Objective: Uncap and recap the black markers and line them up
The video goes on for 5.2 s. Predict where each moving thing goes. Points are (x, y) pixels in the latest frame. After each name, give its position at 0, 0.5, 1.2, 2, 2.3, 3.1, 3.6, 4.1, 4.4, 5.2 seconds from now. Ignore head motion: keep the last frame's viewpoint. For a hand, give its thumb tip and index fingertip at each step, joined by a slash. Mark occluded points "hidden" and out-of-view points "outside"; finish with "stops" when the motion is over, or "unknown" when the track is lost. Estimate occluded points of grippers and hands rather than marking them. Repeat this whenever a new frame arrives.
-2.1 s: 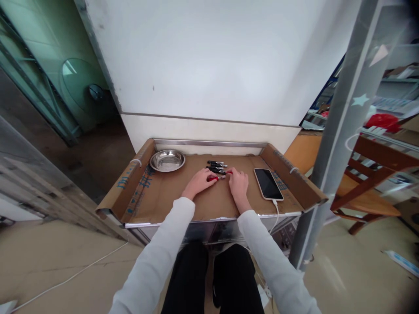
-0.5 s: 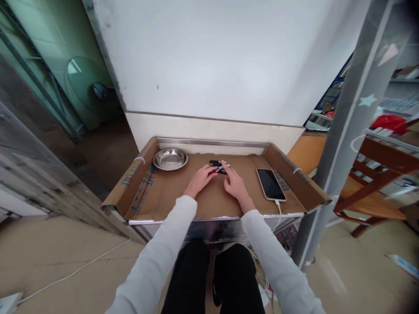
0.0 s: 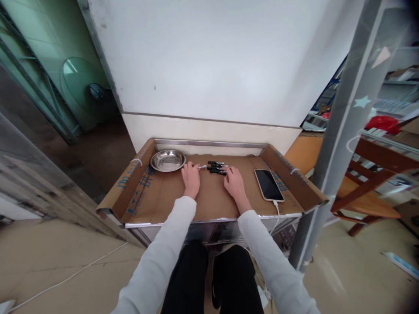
left hand: (199, 167)/(201, 167) (206, 172)/(210, 169) (213, 177)/(216, 177) (215, 177)/(216, 177) (215, 177)/(216, 177) (214, 175)/(216, 175) (215, 176)/(216, 177) (217, 179)/(219, 177) stops
right hand: (228, 177)/(222, 170) (227, 176)/(224, 174) (228, 176)/(224, 173) (223, 179)/(223, 177) (222, 177)/(220, 178) (223, 176)/(218, 175) (226, 175)/(220, 175) (220, 179)/(215, 178) (220, 180)/(215, 176) (231, 174)/(225, 173)

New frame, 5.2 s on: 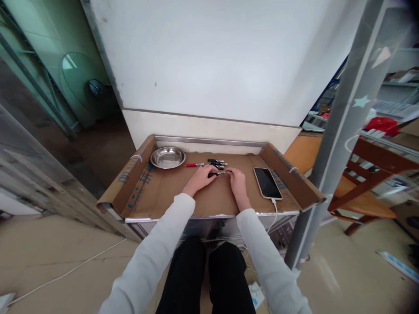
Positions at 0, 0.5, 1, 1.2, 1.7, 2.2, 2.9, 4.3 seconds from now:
black marker: (216, 174) (216, 171) (214, 169) (215, 169) (214, 166) (215, 165) (201, 167) (192, 167)
left hand: (216, 176)/(218, 172) (215, 173)/(219, 171) (215, 172)/(219, 166) (214, 171)/(218, 165) (213, 170)/(217, 165) (213, 168)/(215, 164) (202, 169)/(202, 168) (204, 169)/(208, 166)
right hand: (231, 172)/(224, 171) (231, 171)/(224, 171) (223, 174)/(220, 163) (223, 176)/(221, 160) (226, 177)/(225, 159) (226, 178)/(222, 159) (227, 175)/(221, 168) (225, 174)/(221, 170)

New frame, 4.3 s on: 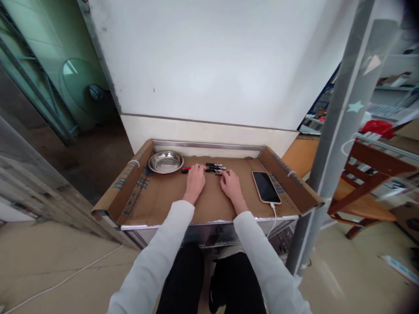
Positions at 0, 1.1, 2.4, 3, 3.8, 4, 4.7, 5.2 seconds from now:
black marker: (214, 171) (215, 172) (215, 170) (213, 175) (216, 175) (216, 173) (207, 167) (193, 172)
left hand: (202, 173)/(206, 170) (215, 177)/(217, 177) (210, 175)/(218, 168) (215, 176)/(217, 173) (218, 177)/(221, 173) (216, 175)/(219, 172) (207, 171)/(210, 167) (195, 175)/(198, 173)
right hand: (224, 178)/(220, 174) (220, 177)/(218, 178) (226, 175)/(222, 173) (230, 175)/(225, 174) (227, 174)/(223, 170) (229, 173)/(224, 170) (223, 178)/(221, 162) (223, 179)/(219, 170)

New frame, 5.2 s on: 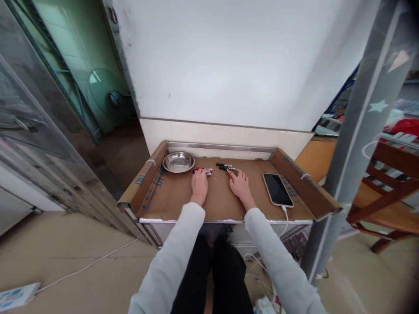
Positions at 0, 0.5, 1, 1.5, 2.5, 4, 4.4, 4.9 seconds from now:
black marker: (227, 168) (227, 168) (227, 168) (227, 168) (227, 168) (227, 175) (226, 174) (222, 175)
left hand: (206, 175)/(209, 173) (214, 181)/(216, 178) (217, 180)/(217, 180) (222, 175)/(223, 176) (224, 176)/(228, 174) (224, 176)/(225, 175) (222, 176)/(223, 174) (220, 179)/(222, 175)
right hand: (233, 180)/(229, 171) (231, 178)/(229, 175) (230, 178)/(228, 177) (232, 177)/(231, 178) (228, 178)/(225, 176) (241, 175)/(238, 173) (240, 175)/(236, 172) (235, 181)/(231, 166)

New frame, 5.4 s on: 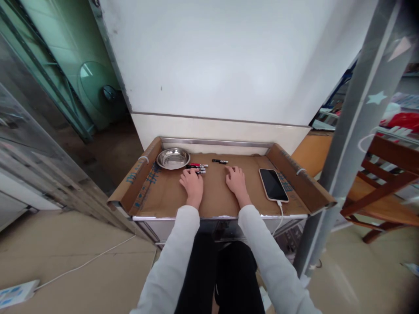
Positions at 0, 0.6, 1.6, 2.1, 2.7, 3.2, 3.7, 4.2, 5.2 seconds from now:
left hand: (198, 176)/(198, 172) (218, 173)/(222, 169) (217, 166)/(219, 166) (217, 166)/(220, 166) (219, 164)/(221, 164) (221, 162)/(223, 163) (222, 162)/(225, 160) (220, 168)/(227, 156) (219, 169)/(222, 166)
right hand: (230, 175)/(227, 168) (228, 171)/(225, 165) (227, 168)/(227, 168) (228, 167)/(226, 168) (230, 166)/(228, 168) (231, 165)/(229, 166) (225, 167)/(221, 165) (236, 166)/(233, 166) (227, 170)/(224, 163)

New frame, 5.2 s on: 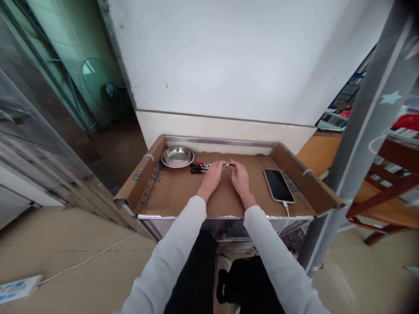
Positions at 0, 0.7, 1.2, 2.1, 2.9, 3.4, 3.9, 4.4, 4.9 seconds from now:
black marker: (223, 165) (201, 174) (197, 175) (208, 176) (223, 161) (220, 159) (217, 158) (220, 162) (218, 162)
left hand: (224, 168)/(227, 165) (203, 175)/(207, 171) (216, 179)/(219, 178) (207, 179)/(205, 178) (221, 157)/(221, 151) (214, 153)/(215, 150) (213, 156)/(214, 154) (216, 165)/(218, 164) (223, 169)/(221, 166)
right hand: (232, 170)/(229, 163) (228, 175)/(226, 165) (228, 176)/(224, 171) (228, 171)/(225, 169) (229, 165)/(225, 163) (228, 164)/(225, 161) (232, 164)/(232, 161) (237, 166)/(230, 164) (234, 168)/(226, 164)

